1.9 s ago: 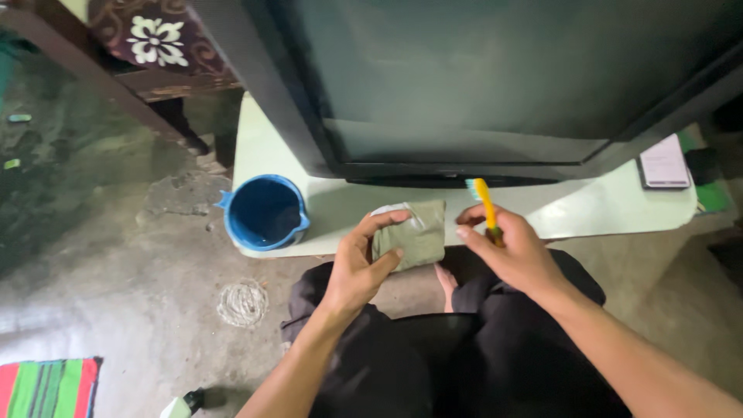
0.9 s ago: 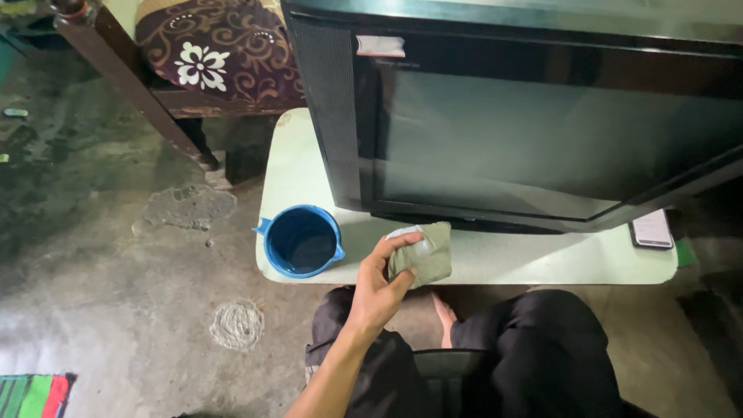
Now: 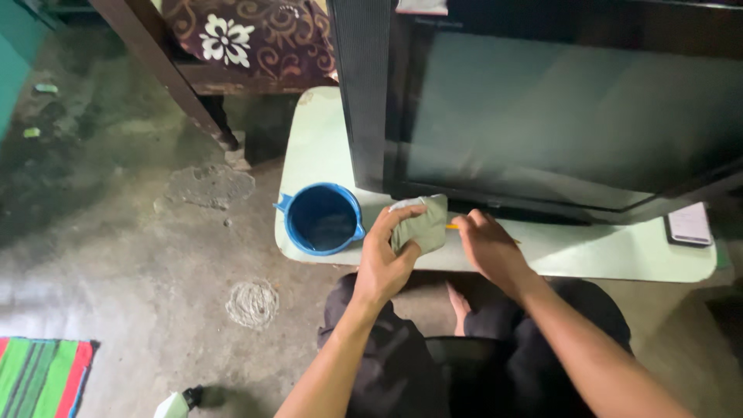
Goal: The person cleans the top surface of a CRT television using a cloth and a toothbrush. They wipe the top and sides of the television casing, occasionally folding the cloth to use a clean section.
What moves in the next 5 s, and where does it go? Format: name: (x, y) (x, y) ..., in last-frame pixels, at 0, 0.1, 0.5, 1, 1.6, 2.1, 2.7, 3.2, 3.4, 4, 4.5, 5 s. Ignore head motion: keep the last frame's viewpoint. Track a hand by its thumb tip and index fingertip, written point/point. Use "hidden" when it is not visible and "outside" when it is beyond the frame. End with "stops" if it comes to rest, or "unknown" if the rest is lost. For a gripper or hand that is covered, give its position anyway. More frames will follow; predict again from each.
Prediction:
grey-white cloth: (419, 224) (419, 225) (446, 244) (484, 261) (490, 247) (517, 240) (534, 241) (550, 243) (586, 239) (517, 293) (467, 305) (470, 298)
yellow toothbrush: (462, 228) (455, 229) hidden hidden hidden hidden hidden hidden (486, 193) (419, 263) (369, 282) hidden
left hand: (410, 247)/(421, 211) (409, 248)/(421, 212) (435, 258)/(448, 224) (444, 272)/(439, 243) (436, 272)/(432, 249) (451, 271)/(454, 244) (469, 256)/(471, 241) (478, 242)/(479, 230) (448, 228)/(444, 220) (434, 275)/(432, 292) (415, 261)/(406, 258) (397, 260)/(402, 256)
right hand: (464, 237)/(457, 223) (461, 237)/(452, 224) (469, 246)/(458, 227) (502, 258)/(493, 247) (511, 246)/(506, 232) (542, 237)/(534, 225) (539, 252)/(535, 245) (581, 241)/(575, 227) (615, 240)/(605, 221) (540, 268)/(526, 259) (491, 280)/(479, 281) (506, 261)/(486, 272)

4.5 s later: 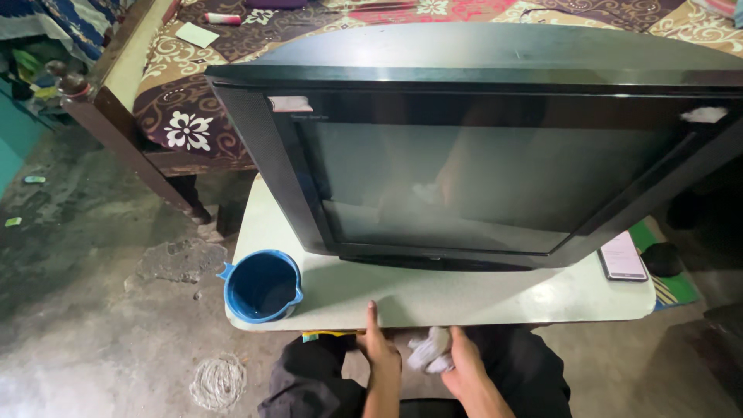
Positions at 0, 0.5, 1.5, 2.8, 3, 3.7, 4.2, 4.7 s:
grey-white cloth: (431, 351) (438, 343) (443, 352) (526, 263) (630, 189) (597, 59) (555, 39) (461, 47)
yellow toothbrush: (331, 334) hidden hidden (407, 289) (409, 290) (397, 291) stops
left hand: (375, 310)/(368, 308) (362, 310)/(367, 305) (363, 314)/(365, 307) (382, 298)/(382, 280) (395, 304)/(391, 282) (384, 48)/(370, 6) outside outside
right hand: (452, 323)/(441, 325) (467, 303)/(453, 315) (464, 305)/(454, 320) (556, 253)/(551, 238) (638, 193)/(673, 204) (591, 63)/(595, 45) (478, 62)/(497, 56) (460, 77)/(471, 48)

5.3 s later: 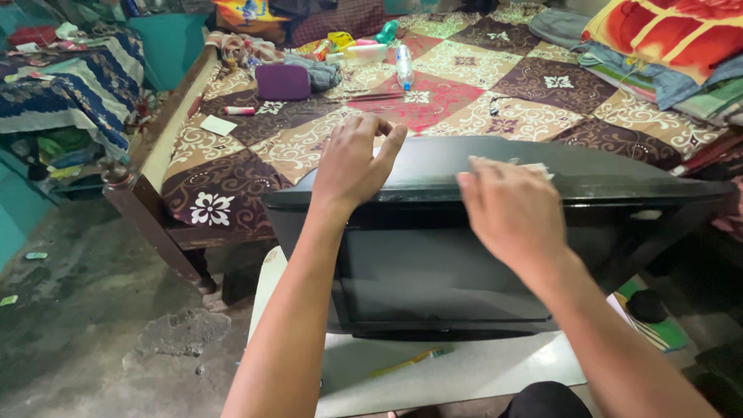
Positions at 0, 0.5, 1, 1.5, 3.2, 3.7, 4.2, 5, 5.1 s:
grey-white cloth: (511, 170) (490, 177) (428, 171) (404, 184) (457, 168) (473, 163) (400, 173) (427, 182) (371, 172)
left hand: (402, 131)/(388, 133) (401, 140)/(387, 143) (407, 135)/(394, 141) (425, 189)/(414, 168) (455, 177)/(445, 184) (470, 165)/(461, 168) (395, 177)/(389, 162) (421, 196)/(411, 184) (367, 182)/(358, 176)
right hand: (464, 176)/(476, 165) (471, 178)/(490, 183) (411, 179)/(420, 179) (446, 216)/(479, 172) unknown

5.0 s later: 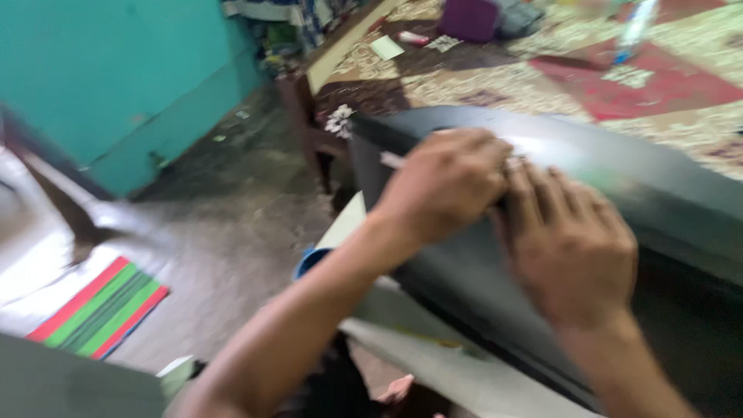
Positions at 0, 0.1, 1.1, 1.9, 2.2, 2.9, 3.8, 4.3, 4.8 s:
grey-white cloth: (511, 159) (453, 125) (488, 144) (491, 144) (492, 142) (539, 152) (575, 115) (541, 114) (570, 124)
left hand: (492, 172)/(493, 155) (442, 133)/(438, 125) (478, 147)/(484, 128) (470, 148)/(489, 138) (469, 149)/(488, 140) (528, 163)/(544, 126) (544, 98)/(546, 95) (521, 70)/(517, 80) (520, 125)/(510, 101)
right hand: (497, 197)/(515, 156) (495, 199)/(511, 157) (488, 238)/(498, 222) (688, 406)/outside (686, 408)/outside outside (605, 115)/(612, 105) (628, 121)/(625, 114) (696, 88)/(683, 84)

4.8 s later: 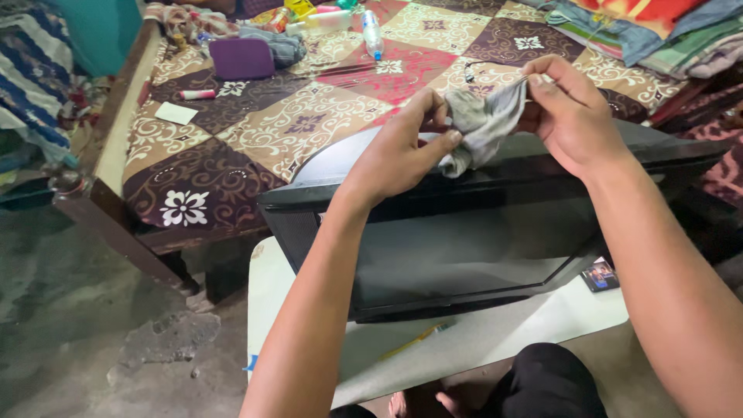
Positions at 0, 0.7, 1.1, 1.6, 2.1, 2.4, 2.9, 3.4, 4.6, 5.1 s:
grey-white cloth: (482, 123) (485, 140) (485, 117) (480, 126) (493, 115) (519, 133) (535, 144) (467, 152) (440, 155) (542, 144)
left hand: (457, 137)/(438, 123) (465, 162)/(455, 115) (429, 116)/(424, 89) (381, 91)/(362, 84) (379, 106)/(363, 91) (410, 116)/(400, 116) (449, 158)/(434, 150) (385, 170)/(361, 165) (403, 185)/(365, 171) (550, 162)/(529, 138)
right hand: (535, 76)/(525, 76) (499, 127)/(494, 98) (549, 84)/(563, 61) (567, 76)/(583, 57) (597, 81)/(588, 71) (628, 110)/(615, 105) (517, 154)/(510, 133) (447, 178)/(454, 145) (442, 178)/(447, 147) (561, 165)/(553, 141)

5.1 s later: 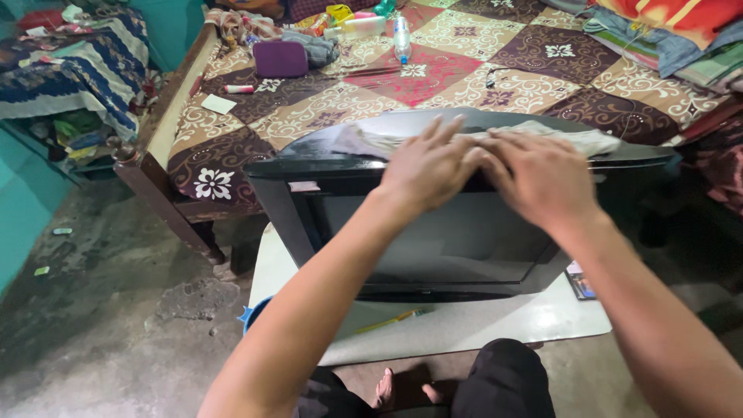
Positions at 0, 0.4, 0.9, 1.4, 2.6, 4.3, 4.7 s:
grey-white cloth: (476, 142) (498, 147) (439, 152) (440, 144) (440, 149) (429, 147) (441, 151)
left hand: (482, 158)/(472, 137) (486, 176)/(467, 152) (424, 165)/(406, 147) (434, 165)/(421, 143) (429, 166)/(425, 145) (427, 167)/(419, 144) (399, 159)/(377, 144)
right hand: (486, 160)/(487, 139) (514, 150)/(513, 144) (435, 171)/(439, 148) (440, 180)/(443, 147) (589, 256)/(623, 248) (578, 189)/(599, 155) (471, 170)/(467, 143)

